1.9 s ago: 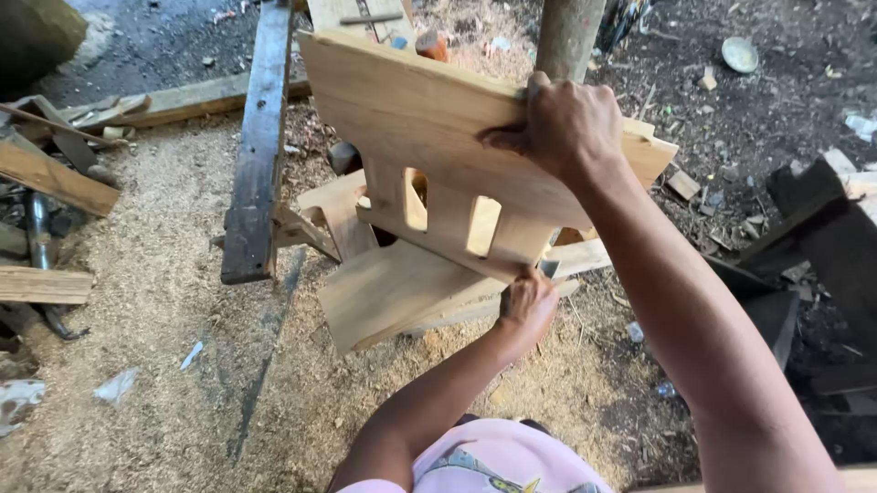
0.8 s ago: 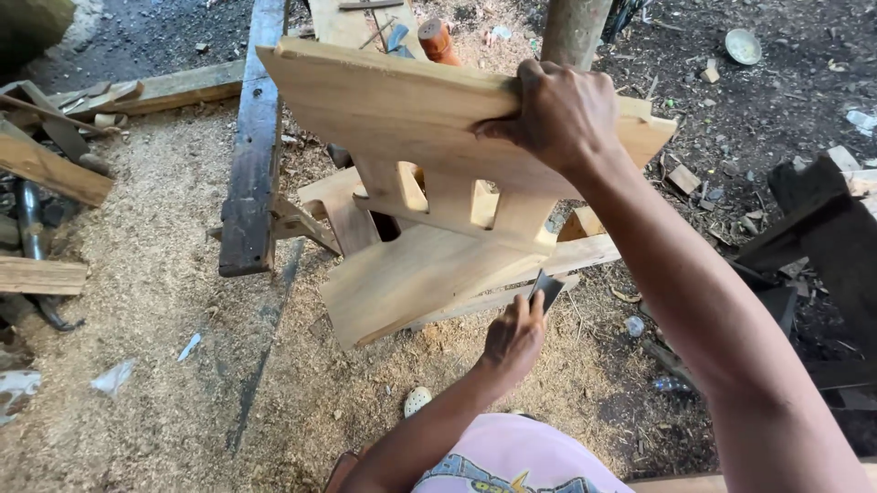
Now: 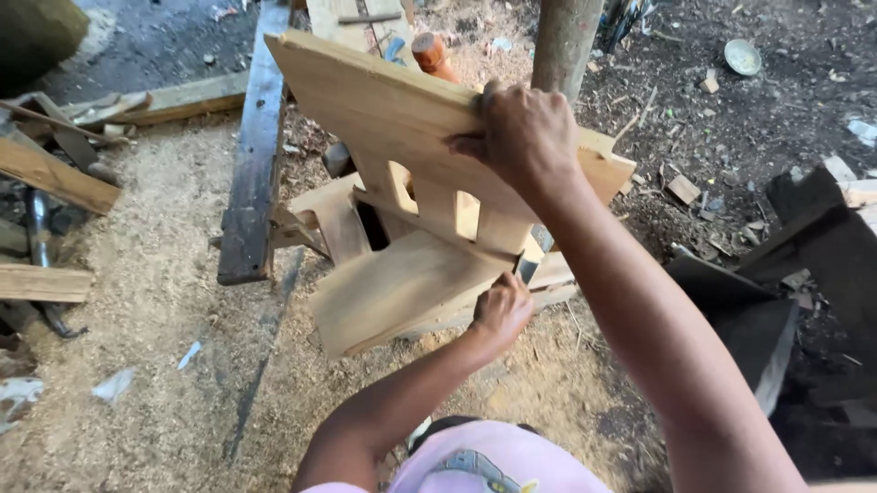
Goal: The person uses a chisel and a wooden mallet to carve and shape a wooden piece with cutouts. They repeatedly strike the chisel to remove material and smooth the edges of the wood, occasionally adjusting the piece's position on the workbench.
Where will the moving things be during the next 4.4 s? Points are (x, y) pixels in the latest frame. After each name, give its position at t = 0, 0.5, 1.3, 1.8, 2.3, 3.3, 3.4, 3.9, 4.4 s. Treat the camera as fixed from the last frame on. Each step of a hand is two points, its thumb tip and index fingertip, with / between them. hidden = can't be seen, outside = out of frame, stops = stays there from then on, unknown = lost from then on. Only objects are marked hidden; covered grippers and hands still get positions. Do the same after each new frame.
dark folded sandpaper: (525, 268) (535, 248) (532, 265) (544, 242) (544, 249) (539, 247) (535, 252) (538, 260) (526, 272)
left hand: (511, 294)/(510, 276) (525, 282)/(519, 280) (518, 299)/(522, 267) (535, 268)/(532, 262) (534, 285)/(534, 262) (537, 260)/(526, 259) (527, 278)/(522, 262) (530, 283)/(526, 258) (506, 306)/(514, 271)
right hand: (450, 153)/(505, 115) (455, 154)/(512, 116) (458, 154)/(514, 110) (455, 150)/(508, 114) (458, 147)/(509, 113) (454, 150)/(513, 109) (453, 152)/(508, 112) (450, 150)/(513, 111) (459, 148)/(519, 100)

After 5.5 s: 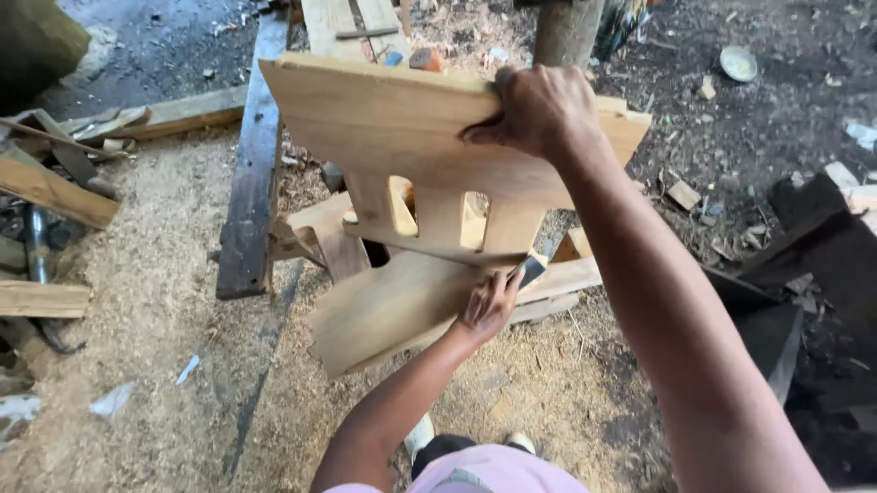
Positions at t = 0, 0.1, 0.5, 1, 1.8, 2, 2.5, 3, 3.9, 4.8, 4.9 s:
light wooden panel with two slots: (444, 164) (441, 165) (436, 163) (440, 166) (458, 161) (453, 165) (457, 168) (472, 161) (479, 169) (506, 213) (507, 216)
dark folded sandpaper: (529, 270) (545, 253) (544, 253) (463, 249) (401, 283) (445, 301) (457, 302) (460, 279) (423, 266) (414, 281) (417, 274)
left hand: (507, 287)/(517, 264) (524, 277)/(532, 252) (539, 281)/(536, 252) (467, 278)/(465, 257) (413, 305)/(412, 301) (455, 319)/(451, 310) (469, 318)/(464, 314) (472, 300)/(462, 280) (425, 280)/(426, 265) (419, 293)/(420, 294) (422, 288)/(424, 291)
right hand: (463, 148)/(518, 105) (460, 147)/(514, 102) (459, 142)/(514, 101) (462, 143)/(520, 103) (487, 92)/(529, 89) (488, 97)/(531, 91) (485, 97)/(523, 94) (511, 90)/(555, 88) (526, 92)/(569, 126) (555, 164)/(570, 192) (559, 168)/(576, 193)

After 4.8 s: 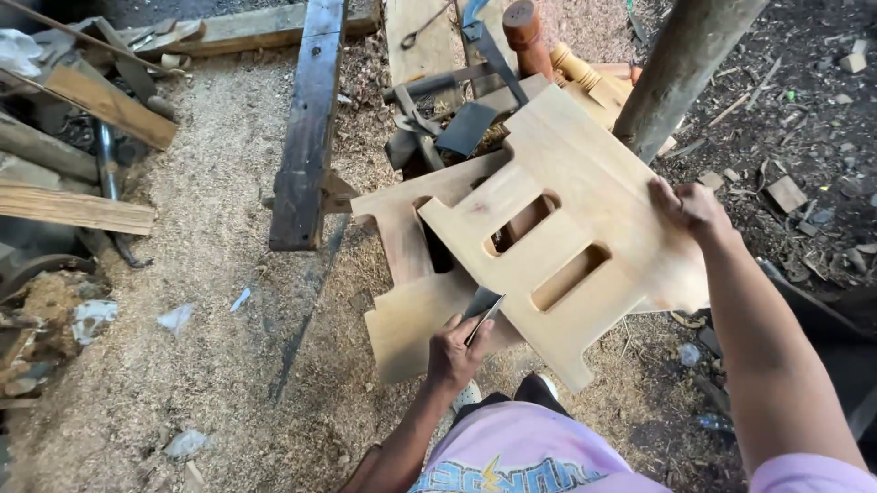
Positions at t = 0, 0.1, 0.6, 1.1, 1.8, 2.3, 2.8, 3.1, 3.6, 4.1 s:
light wooden panel with two slots: (582, 226) (582, 228) (598, 252) (595, 259) (588, 261) (601, 259) (602, 263) (604, 261) (604, 258) (602, 254)
dark folded sandpaper: (482, 307) (486, 299) (552, 322) (577, 334) (603, 338) (590, 335) (596, 324) stops
left hand: (486, 322)/(486, 320) (490, 318)/(491, 317) (553, 337)/(548, 335) (569, 342)/(553, 354) (588, 348)/(577, 365) (579, 346)/(568, 353) (587, 344)/(574, 349) (590, 333)/(578, 350) (598, 336)/(587, 353) (593, 335)/(586, 348)
right hand: (652, 183)/(661, 215) (655, 187)/(668, 216) (650, 201)/(667, 212) (662, 380)/(633, 375) (672, 370)/(664, 371) (655, 371)/(651, 370) (658, 370)/(651, 369) (658, 370)/(650, 370) (658, 365)/(649, 364) (654, 366)/(647, 363)

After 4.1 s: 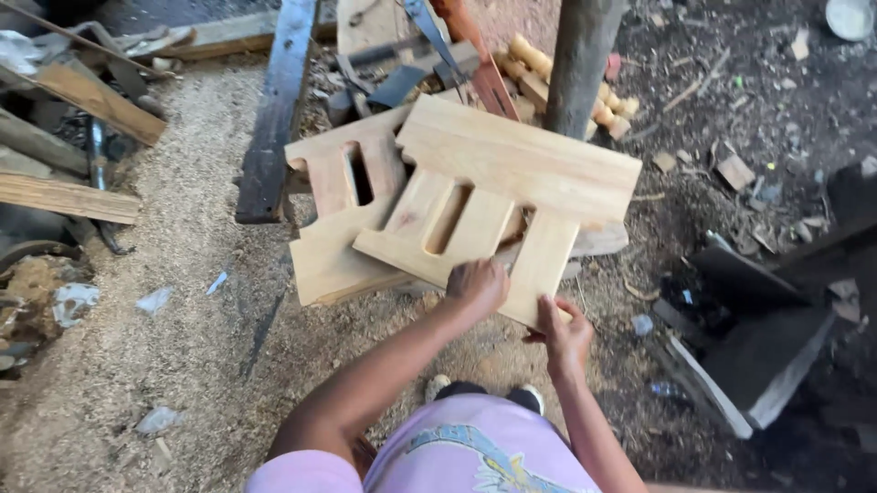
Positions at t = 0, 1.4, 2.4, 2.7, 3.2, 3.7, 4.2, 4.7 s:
dark folded sandpaper: (503, 267) (503, 271) (488, 274) (491, 270) (494, 260) (491, 271) (491, 266) (482, 260)
left hand: (497, 276)/(491, 288) (490, 287)/(489, 294) (467, 284)/(463, 287) (479, 288)/(469, 292) (487, 280)/(475, 290) (492, 279)/(484, 288) (507, 280)/(502, 297) (490, 282)/(488, 296)
right hand: (546, 298)/(546, 299) (542, 300)/(538, 300) (541, 301)/(538, 303) (540, 301)/(537, 303) (540, 298)/(539, 300) (541, 298)/(537, 301) (540, 296)/(535, 299) (521, 304)/(513, 303)

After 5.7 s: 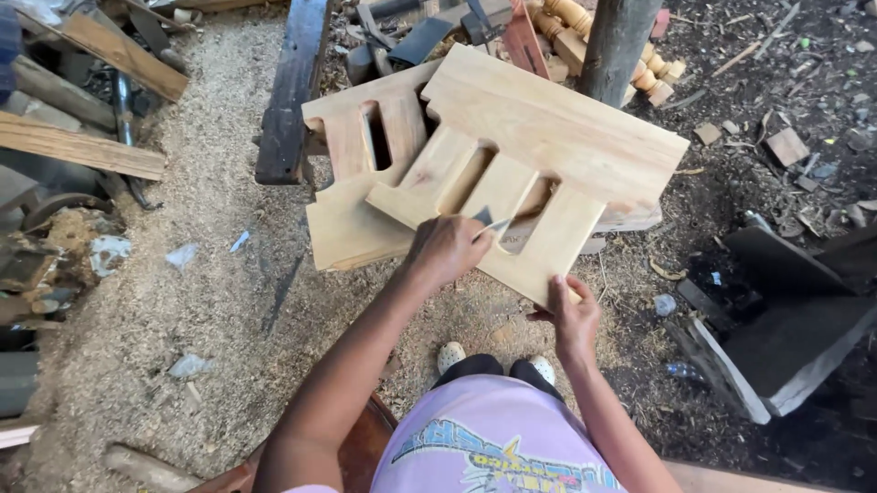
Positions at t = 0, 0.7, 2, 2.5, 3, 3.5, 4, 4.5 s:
light wooden panel with two slots: (521, 164) (523, 162) (539, 162) (519, 162) (506, 170) (494, 126) (443, 136) (406, 146)
dark folded sandpaper: (488, 223) (508, 236) (499, 233) (461, 221) (405, 240) (413, 231) (484, 235) (494, 229)
left hand: (490, 235)/(475, 254) (497, 254)/(483, 260) (496, 233)/(482, 242) (461, 228)/(453, 241) (401, 246)/(417, 248) (403, 236)/(421, 235) (489, 254)/(484, 234) (501, 243)/(496, 224)
right hand: (559, 279)/(556, 278) (562, 274)/(557, 275) (524, 282)/(511, 282) (578, 278)/(595, 282) (561, 118)/(589, 125) (579, 44)/(621, 57) (514, 45)/(552, 19) (476, 103)/(526, 52)

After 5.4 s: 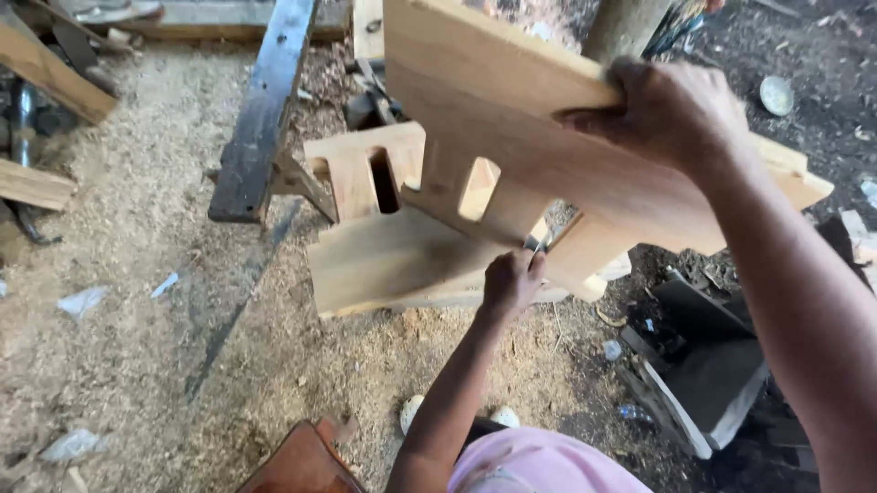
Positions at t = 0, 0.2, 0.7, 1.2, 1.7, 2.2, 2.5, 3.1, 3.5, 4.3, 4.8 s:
light wooden panel with two slots: (548, 157) (551, 160) (549, 152) (559, 153) (565, 151) (574, 154) (576, 150) (578, 157) (582, 154) stops
dark folded sandpaper: (534, 246) (531, 276) (532, 244) (537, 238) (540, 242) (544, 226) (529, 239) (531, 239) (536, 229) (537, 237) (540, 227)
left hand: (540, 251)/(536, 252) (529, 277)/(526, 287) (534, 264)/(531, 251) (538, 262)/(537, 246) (529, 271)/(533, 250) (534, 250)/(532, 243) (512, 260)/(515, 245) (524, 257)/(519, 246) (525, 262)/(522, 252) (530, 259)/(531, 238) (533, 253)/(532, 241)
right hand: (568, 121)/(619, 82) (568, 120)/(620, 91) (575, 121)/(631, 95) (564, 122)/(626, 95) (564, 123)/(624, 100) (571, 118)/(633, 91) (569, 120)/(630, 91) (570, 131)/(623, 96) (572, 131)/(623, 95) stops

